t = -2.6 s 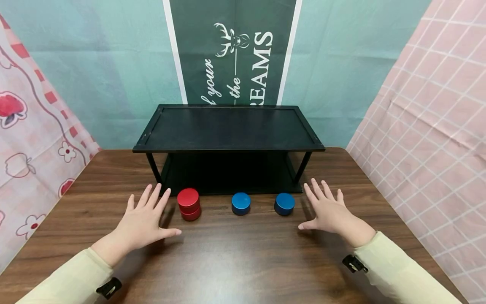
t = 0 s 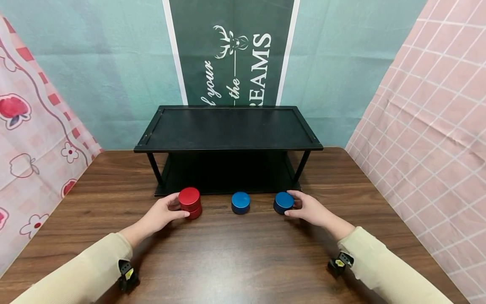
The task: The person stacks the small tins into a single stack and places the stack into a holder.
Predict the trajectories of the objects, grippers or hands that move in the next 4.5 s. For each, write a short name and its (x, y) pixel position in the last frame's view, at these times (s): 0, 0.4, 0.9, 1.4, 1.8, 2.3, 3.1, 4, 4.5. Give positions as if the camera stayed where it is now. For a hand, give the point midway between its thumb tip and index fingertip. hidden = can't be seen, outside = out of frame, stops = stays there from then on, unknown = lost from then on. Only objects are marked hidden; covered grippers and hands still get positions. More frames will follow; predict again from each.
round blue tin: (284, 202) (284, 202) (284, 202) (284, 202) (284, 199) (286, 196) (287, 188) (287, 184) (286, 180)
right hand: (292, 203) (291, 203) (291, 203) (291, 203) (292, 200) (294, 197) (293, 189) (293, 184) (292, 180)

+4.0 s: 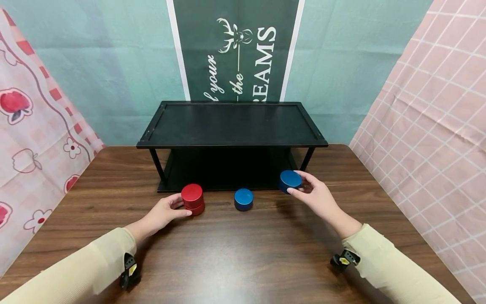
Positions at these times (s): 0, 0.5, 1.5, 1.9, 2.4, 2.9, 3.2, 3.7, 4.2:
round blue tin: (291, 182) (290, 177) (272, 179) (267, 179) (262, 178) (257, 177) (254, 177) (249, 177) (244, 179)
right hand: (297, 181) (297, 178) (278, 179) (273, 179) (267, 178) (263, 177) (260, 177) (254, 177) (249, 178)

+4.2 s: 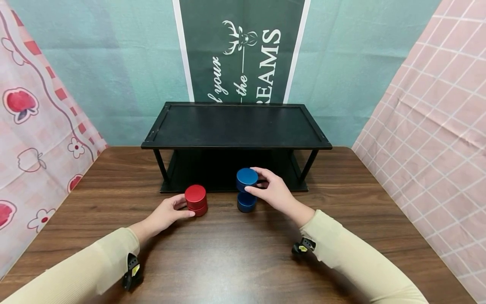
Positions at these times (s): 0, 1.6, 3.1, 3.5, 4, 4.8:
round blue tin: (248, 180) (230, 181) (214, 182) (210, 183) (202, 184) (196, 187)
right hand: (252, 179) (234, 180) (218, 182) (213, 182) (206, 184) (199, 186)

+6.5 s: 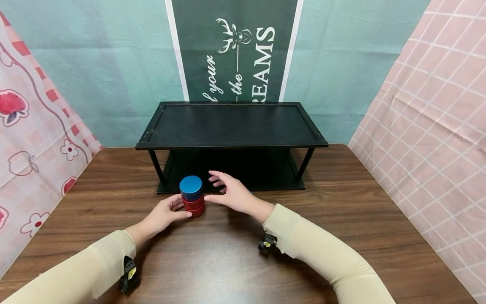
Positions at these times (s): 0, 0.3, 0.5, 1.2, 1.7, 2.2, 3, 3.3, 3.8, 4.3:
right hand: (210, 185) (219, 183) (224, 183) (242, 181) (248, 183) (250, 188) (248, 199) (248, 200) (248, 198) (249, 193)

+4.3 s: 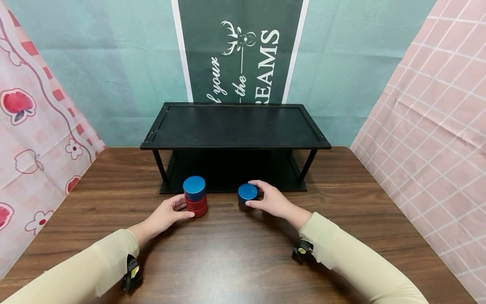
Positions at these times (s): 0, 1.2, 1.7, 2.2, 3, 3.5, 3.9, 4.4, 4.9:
round blue tin: (248, 195) (248, 177) (248, 173) (245, 170) (227, 172) (208, 173) (196, 176) stops
right hand: (252, 194) (253, 176) (252, 170) (249, 168) (230, 170) (211, 172) (198, 174) (195, 175) (202, 178)

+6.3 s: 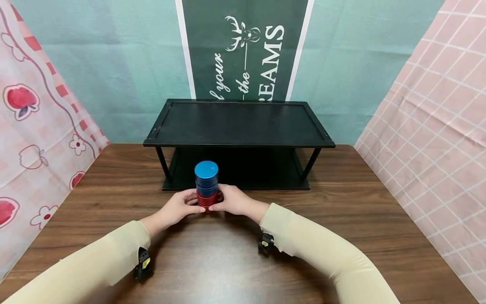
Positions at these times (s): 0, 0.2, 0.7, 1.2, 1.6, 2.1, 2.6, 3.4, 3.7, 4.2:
stacked pair of red tins: (208, 201) (213, 201) (224, 200) (235, 200) (240, 201) (247, 200) (248, 197) (249, 180) (250, 170) (251, 154)
round blue tin: (207, 188) (213, 189) (226, 189) (238, 188) (243, 188) (249, 188) (252, 185) (254, 166) (255, 153) (255, 135)
round blue tin: (207, 174) (212, 173) (226, 172) (239, 172) (244, 173) (251, 172) (253, 168) (255, 146) (256, 132) (256, 111)
left hand: (207, 201) (213, 200) (225, 200) (235, 200) (241, 200) (246, 200) (249, 197) (249, 180) (250, 170) (251, 154)
right hand: (212, 201) (217, 201) (229, 200) (240, 201) (245, 201) (251, 201) (254, 198) (255, 181) (256, 171) (257, 154)

